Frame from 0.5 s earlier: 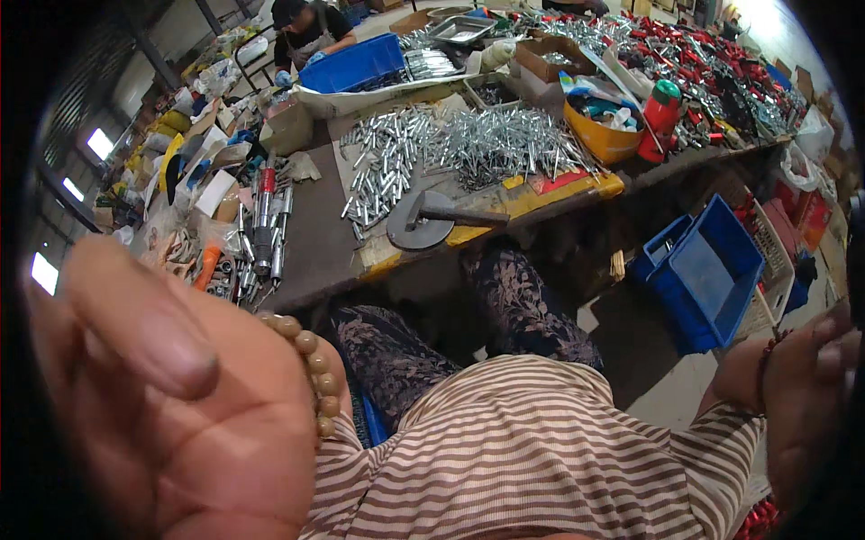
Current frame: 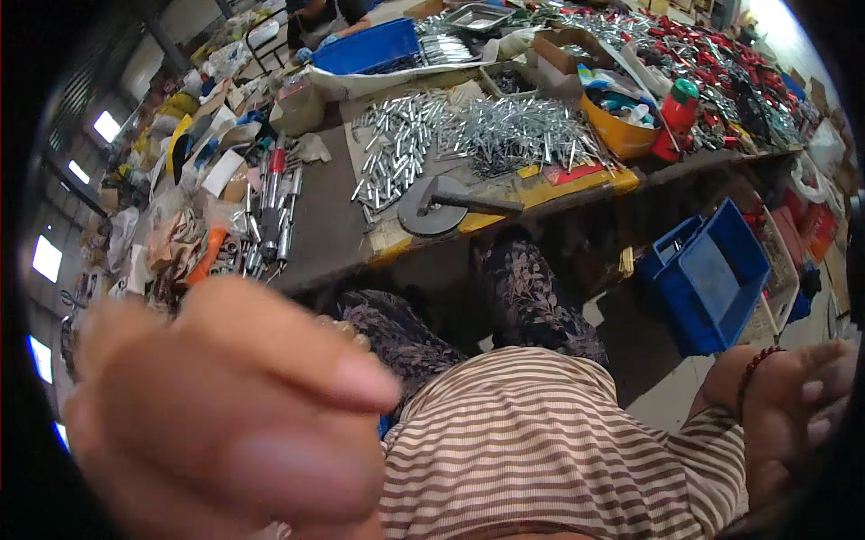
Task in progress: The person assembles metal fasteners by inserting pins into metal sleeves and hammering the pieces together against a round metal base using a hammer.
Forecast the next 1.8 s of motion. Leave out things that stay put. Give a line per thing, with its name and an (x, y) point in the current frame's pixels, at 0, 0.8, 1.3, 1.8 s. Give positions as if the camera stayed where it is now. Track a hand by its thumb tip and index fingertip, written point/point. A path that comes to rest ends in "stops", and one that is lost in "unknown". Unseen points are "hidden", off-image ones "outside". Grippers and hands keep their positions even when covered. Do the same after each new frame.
small dark cap-like object: hidden (645, 119) (661, 107) hidden
left hand: outside/(417, 527) (449, 273)/(449, 260) (441, 316)/(440, 303) (382, 316)/(380, 308)

